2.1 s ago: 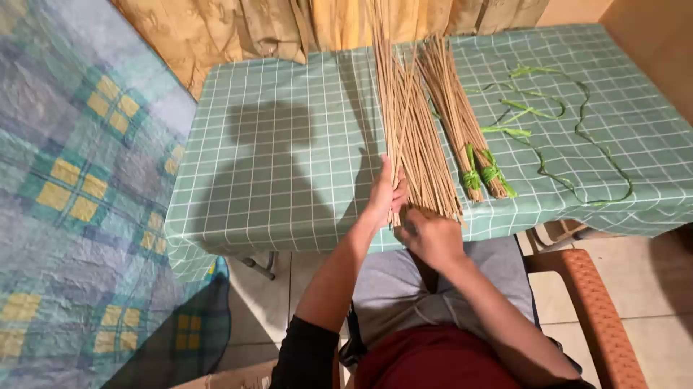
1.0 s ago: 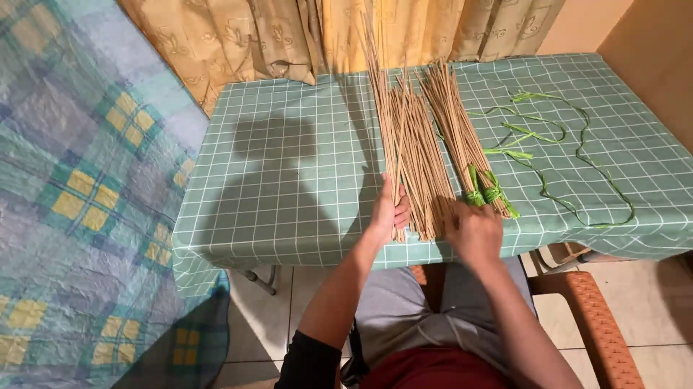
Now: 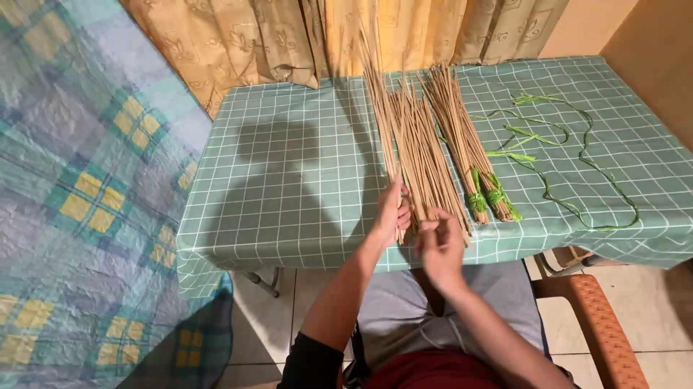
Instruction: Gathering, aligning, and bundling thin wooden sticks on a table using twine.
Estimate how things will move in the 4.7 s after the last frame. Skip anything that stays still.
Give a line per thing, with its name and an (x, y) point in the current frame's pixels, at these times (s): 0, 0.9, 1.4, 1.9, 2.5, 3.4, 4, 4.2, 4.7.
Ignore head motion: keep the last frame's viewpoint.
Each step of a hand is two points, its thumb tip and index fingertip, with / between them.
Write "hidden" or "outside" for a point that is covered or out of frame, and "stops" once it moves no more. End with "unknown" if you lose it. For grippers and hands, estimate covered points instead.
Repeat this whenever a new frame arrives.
left hand: (393, 175)/(406, 193) (400, 177)/(408, 198) (396, 174)/(400, 200) (395, 176)/(400, 199) (395, 176)/(399, 200) (413, 182)/(410, 207) (401, 174)/(399, 202) (407, 178)/(401, 204) (405, 180)/(397, 205)
right hand: (426, 227)/(429, 211) (399, 258)/(406, 246) (413, 230)/(421, 229) (457, 222)/(460, 210) (489, 202)/(494, 198) (405, 241)/(403, 235) (398, 249)/(402, 238) (399, 245)/(406, 239) (445, 208)/(453, 197)

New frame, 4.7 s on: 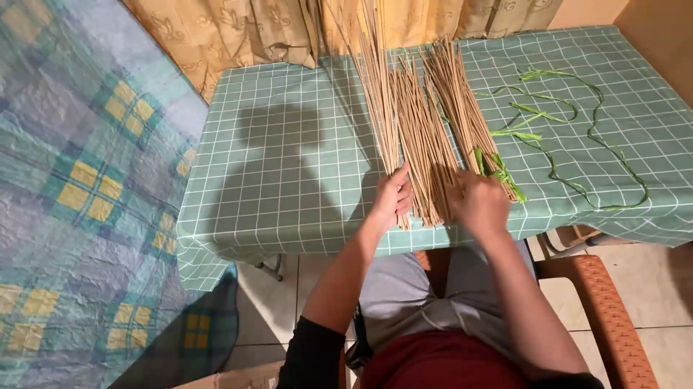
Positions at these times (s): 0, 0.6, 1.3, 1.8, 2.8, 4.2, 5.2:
left hand: (406, 162)/(398, 187) (407, 163)/(398, 189) (419, 167)/(412, 190) (404, 156)/(405, 178) (406, 159)/(405, 184) (418, 164)/(406, 183) (409, 158)/(407, 187)
right hand: (448, 190)/(457, 179) (484, 188)/(484, 158) (404, 214)/(406, 198) (405, 240)/(416, 226) (447, 208)/(459, 200) (403, 214)/(414, 203) (406, 225)/(421, 218)

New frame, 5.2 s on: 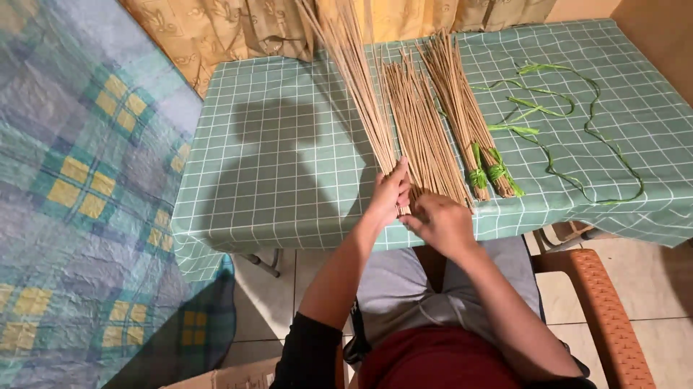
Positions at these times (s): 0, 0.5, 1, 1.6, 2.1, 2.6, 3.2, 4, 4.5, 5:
bunch of thin wooden sticks: (370, 110) (373, 110) (369, 109) (373, 111) (375, 110) (376, 110) (380, 111) stops
right hand: (404, 221)/(419, 214) (402, 237)/(414, 216) (403, 223)/(417, 214) (430, 194)/(438, 192) (466, 190)/(461, 170) (471, 185)/(471, 164) (406, 214)/(407, 209) (405, 223)/(415, 218) (441, 200)/(454, 193) (490, 188)/(489, 158)

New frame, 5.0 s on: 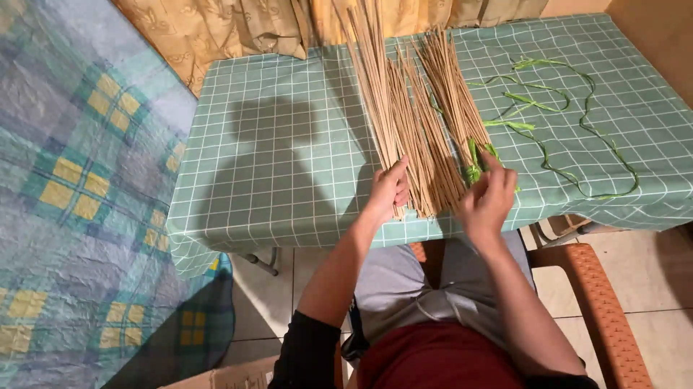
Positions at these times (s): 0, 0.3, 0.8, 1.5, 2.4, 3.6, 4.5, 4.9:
bunch of thin wooden sticks: (380, 108) (383, 107) (383, 108) (380, 108) (377, 107) (388, 101) (389, 93) (379, 101)
left hand: (406, 155)/(398, 186) (406, 154)/(402, 180) (416, 160)/(404, 184) (411, 154)/(402, 183) (406, 154)/(395, 185) (410, 154)/(402, 187) (419, 175)/(412, 184) (414, 157)/(400, 172)
right hand: (486, 184)/(485, 153) (454, 186)/(447, 181) (399, 215)/(384, 209) (419, 195)/(424, 201) (451, 194)/(449, 179) (450, 188)/(447, 190) (404, 208)/(414, 201) (393, 229)/(404, 210)

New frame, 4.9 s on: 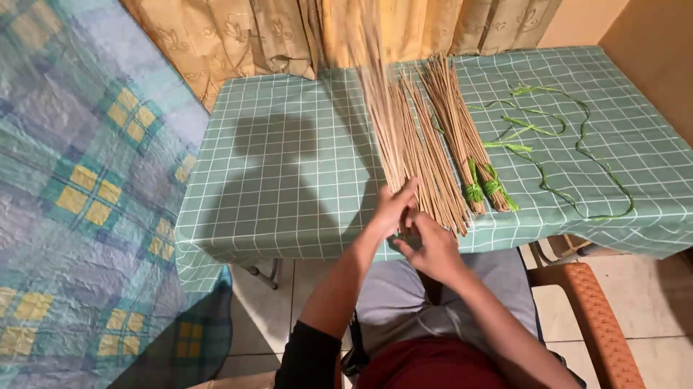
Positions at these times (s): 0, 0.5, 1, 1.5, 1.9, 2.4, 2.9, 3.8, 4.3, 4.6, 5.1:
left hand: (417, 174)/(403, 188) (411, 172)/(404, 198) (414, 174)/(401, 199) (413, 175)/(402, 199) (413, 175)/(402, 199) (410, 171)/(405, 197) (424, 187)/(404, 195) (417, 175)/(403, 200) stops
right hand: (395, 244)/(406, 226) (399, 240)/(413, 233) (426, 208)/(432, 210) (459, 208)/(460, 197) (488, 200)/(491, 171) (426, 214)/(425, 192) (405, 217)/(409, 204) (403, 234)/(422, 231) (458, 212)/(465, 201) (467, 206)/(466, 189) (486, 190)/(485, 185)

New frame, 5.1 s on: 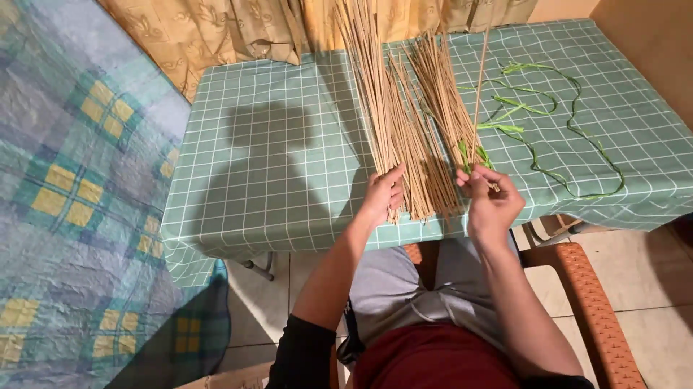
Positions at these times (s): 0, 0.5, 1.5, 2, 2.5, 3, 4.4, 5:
bunch of thin wooden sticks: (376, 108) (372, 109) (352, 108) (358, 109) (360, 110) (360, 111) (414, 87) (419, 95)
left hand: (403, 163)/(392, 187) (398, 153)/(401, 179) (383, 152)/(386, 179) (394, 157)/(391, 182) (394, 155)/(394, 180) (395, 154)/(396, 181) (428, 200)/(422, 205) (438, 196)/(431, 187)
right hand: (476, 173)/(475, 167) (414, 198)/(413, 194) (403, 227)/(408, 216) (394, 220)/(403, 212) (391, 216)/(409, 214) (399, 229)/(411, 220) (393, 133)/(413, 124) (408, 128)/(405, 142)

